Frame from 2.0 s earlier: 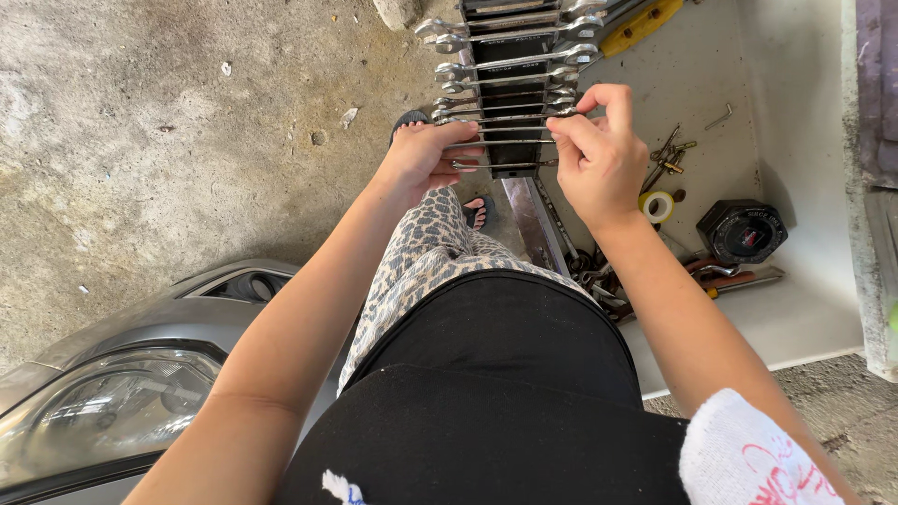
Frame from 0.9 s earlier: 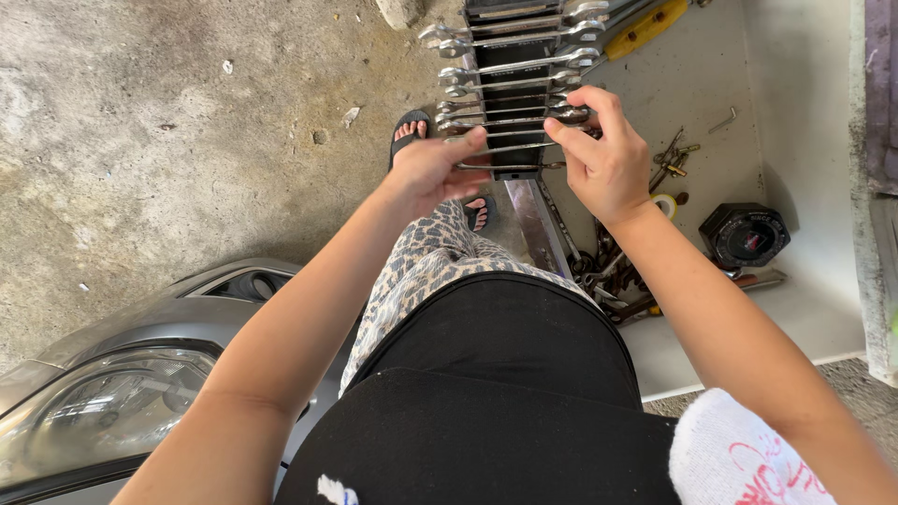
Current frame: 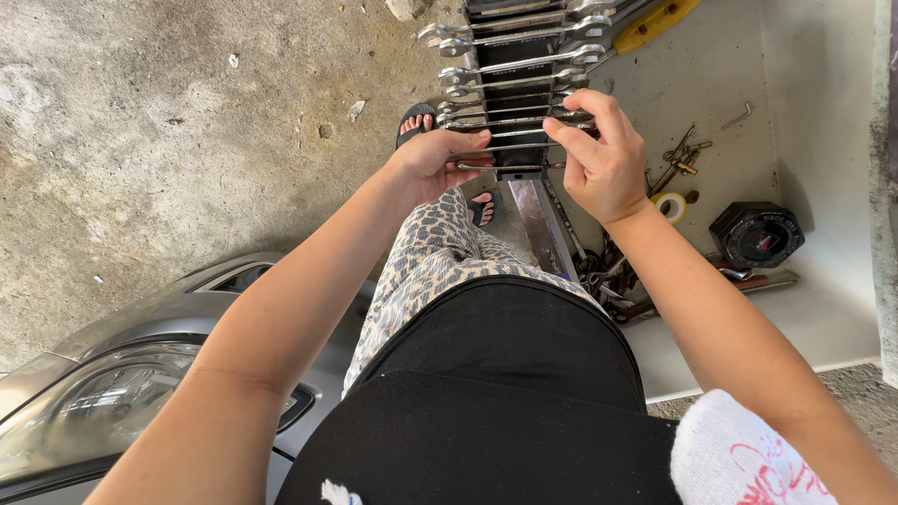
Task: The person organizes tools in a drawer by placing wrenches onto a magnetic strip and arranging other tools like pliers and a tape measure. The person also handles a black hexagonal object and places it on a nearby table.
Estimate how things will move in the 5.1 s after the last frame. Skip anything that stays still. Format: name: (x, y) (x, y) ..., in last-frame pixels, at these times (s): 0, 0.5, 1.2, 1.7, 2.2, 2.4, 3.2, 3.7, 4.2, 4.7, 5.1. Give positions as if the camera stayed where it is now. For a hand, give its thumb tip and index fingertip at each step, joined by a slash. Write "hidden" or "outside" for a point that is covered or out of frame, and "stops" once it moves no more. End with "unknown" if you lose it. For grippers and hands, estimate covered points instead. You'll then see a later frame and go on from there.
long silver wrench: (516, 146) (517, 150) (519, 146) (521, 140) (522, 135) (523, 135) (538, 152) stops
short silver combination wrench: hidden hidden hidden hidden hidden hidden hidden hidden (665, 298) (547, 239) (527, 182)
left hand: (483, 135)/(488, 139) (487, 138)/(487, 141) (486, 129)/(488, 134) (471, 118)/(479, 126) (481, 128)/(485, 130) (482, 130)/(483, 131) (433, 173)/(416, 151) (557, 193)/(568, 168) (505, 144)/(509, 129) (520, 242)/(519, 228) (478, 184)/(450, 171)
right hand: (573, 131)/(548, 123) (544, 156)/(549, 126) (557, 139)/(547, 122) (570, 139)/(548, 121) (581, 137)/(544, 122) (583, 137)/(544, 121) (669, 295)/(674, 288) (637, 295)/(641, 289) (661, 302)/(659, 292) (576, 262)/(573, 237) (578, 188)/(576, 179)

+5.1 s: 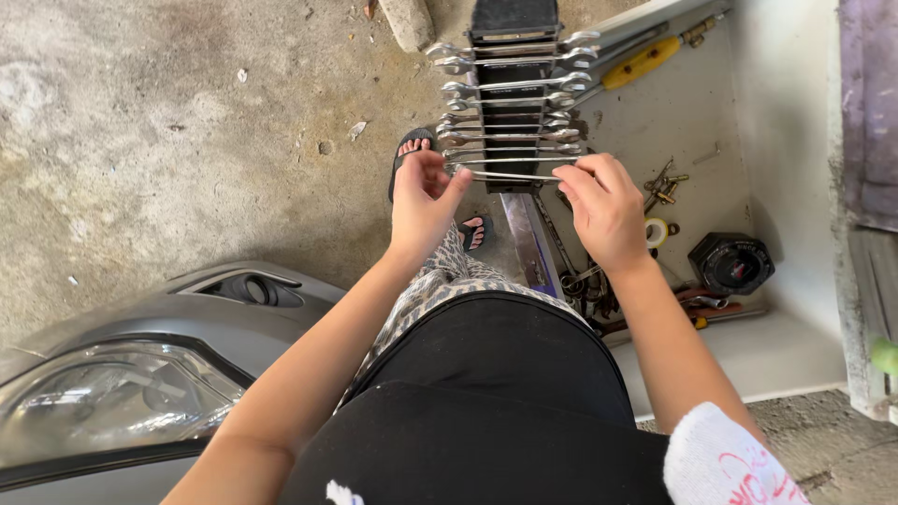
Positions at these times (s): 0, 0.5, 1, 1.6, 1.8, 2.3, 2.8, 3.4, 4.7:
short silver combination wrench: (514, 175) (514, 175) (513, 174) (514, 174) (518, 169) (519, 167) (517, 166) (535, 158) (508, 59)
left hand: (468, 175)/(442, 164) (472, 170)/(481, 170) (481, 169)/(482, 169) (471, 166)/(477, 169) (473, 168)/(478, 168) (481, 158)/(486, 166) (481, 163)/(484, 166) (389, 133)/(455, 134) (462, 57)/(470, 75)
right hand: (560, 181)/(559, 172) (547, 178)/(541, 167) (545, 172)/(541, 170) (546, 183)/(547, 171) (560, 180)/(558, 171) (557, 174)/(547, 163) (556, 171)/(544, 162) (577, 163)/(572, 159) (566, 61)/(546, 54)

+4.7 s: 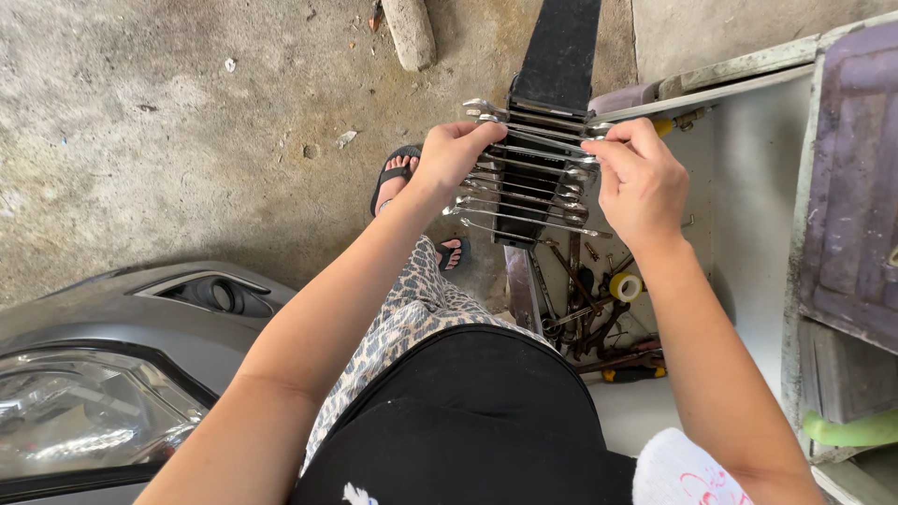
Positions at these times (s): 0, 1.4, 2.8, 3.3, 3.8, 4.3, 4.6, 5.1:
short silver combination wrench: (544, 139) (541, 151) (536, 150) (518, 122) (504, 122) stops
left hand: (498, 128)/(499, 141) (555, 207)/(543, 160) (509, 131)/(507, 119) (462, 99)/(484, 131) (494, 115)/(487, 143) (496, 115)/(485, 144) (494, 115)/(490, 134) (494, 113)/(483, 141)
right hand: (602, 153)/(586, 145) (602, 165)/(587, 147) (587, 166)/(579, 159) (531, 132)/(529, 125) (502, 128)/(503, 121) (511, 129)/(506, 122) (509, 130)/(504, 120) (515, 138)/(503, 124)

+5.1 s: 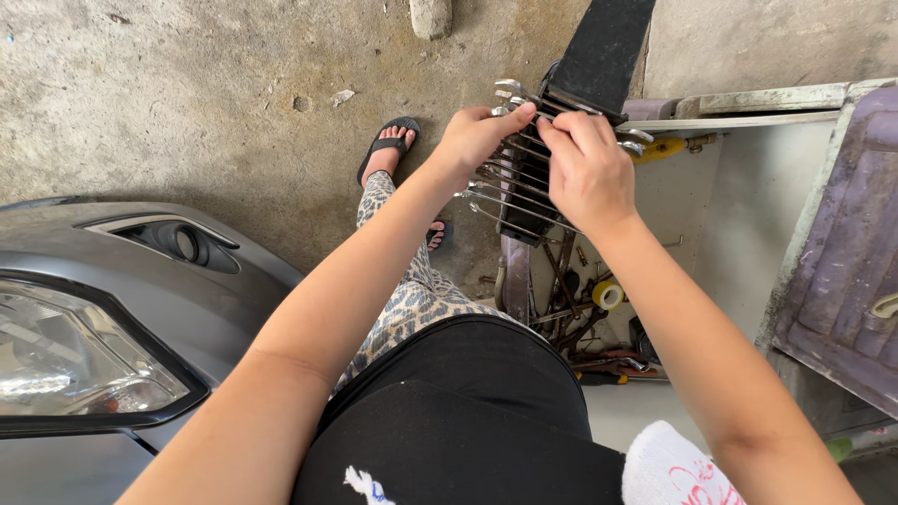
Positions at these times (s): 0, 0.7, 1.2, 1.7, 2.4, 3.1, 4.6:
short silver combination wrench: (542, 115) (588, 106) (588, 106) hidden hidden hidden hidden
left hand: (529, 109)/(509, 137) (524, 103)/(493, 96) (514, 157)/(490, 130) (604, 214)/(603, 217) (616, 223)/(612, 223) (594, 241)/(630, 213) (589, 247)/(626, 209)
right hand: (551, 141)/(543, 125) (668, 187)/(692, 169) (611, 347)/(617, 338) (569, 338)/(581, 343) (653, 270)/(658, 258) (632, 211)/(618, 205) (623, 317)/(629, 319)

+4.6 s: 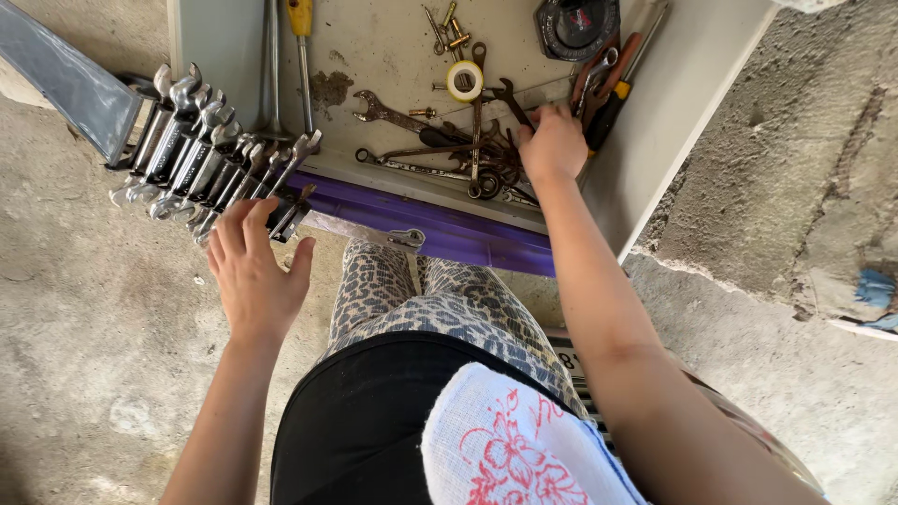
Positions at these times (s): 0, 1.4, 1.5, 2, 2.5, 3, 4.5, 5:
dark open-end wrench: (516, 109) (284, 268) (279, 270) (285, 269) (328, 243) (366, 206) (301, 288) (221, 364)
steel try square: (540, 94) (488, 120) (484, 121) (514, 62) (530, 128) (580, 173) (448, 129) (314, 29)
yellow and white tape roll: (464, 80) (464, 80) (464, 80) (464, 80) (464, 80) (464, 80) (464, 80) (407, 98)
left hand: (310, 239)/(267, 201) (258, 246)/(282, 246) (252, 249)/(275, 247) (252, 248)/(275, 245) (330, 219)/(345, 217) (396, 221)/(391, 200) (339, 316)/(335, 291) (234, 332)/(224, 319)
right hand: (522, 133)/(536, 121) (520, 127)/(514, 104) (517, 129)/(511, 103) (524, 98)/(529, 60) (559, 110)/(561, 109) (628, 154)/(629, 153) (451, 127)/(438, 121) (324, 69)/(318, 70)

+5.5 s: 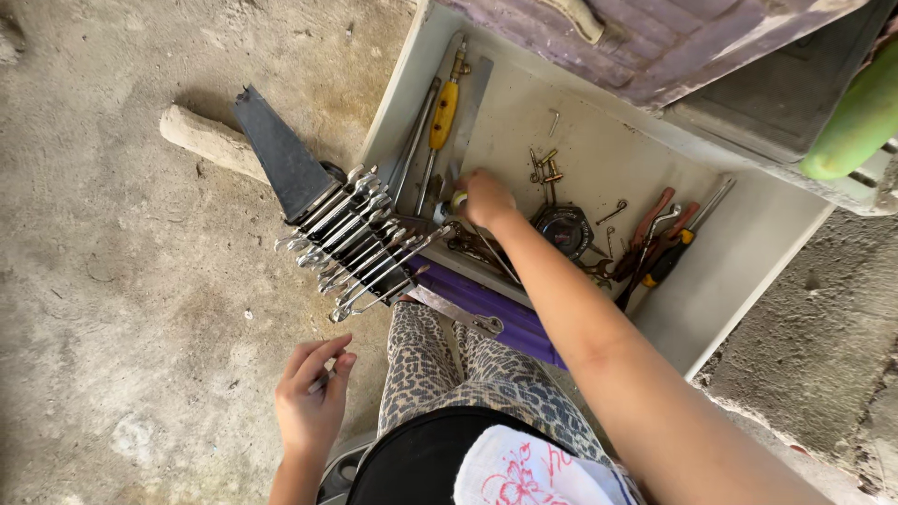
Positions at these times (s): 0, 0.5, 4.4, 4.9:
dark open-end wrench: (320, 379) (325, 370) (575, 382) (398, 388)
yellow and white tape roll: (459, 203) (522, 226) hidden hidden
black hexagonal tin: (561, 231) (561, 231) (561, 231) (546, 249)
left hand: (352, 354)/(345, 338) (359, 346)/(353, 327) (601, 335)/(592, 337) (408, 344)/(417, 338)
right hand: (459, 214)/(455, 187) (526, 228)/(529, 186) outside (527, 298)/(561, 231)

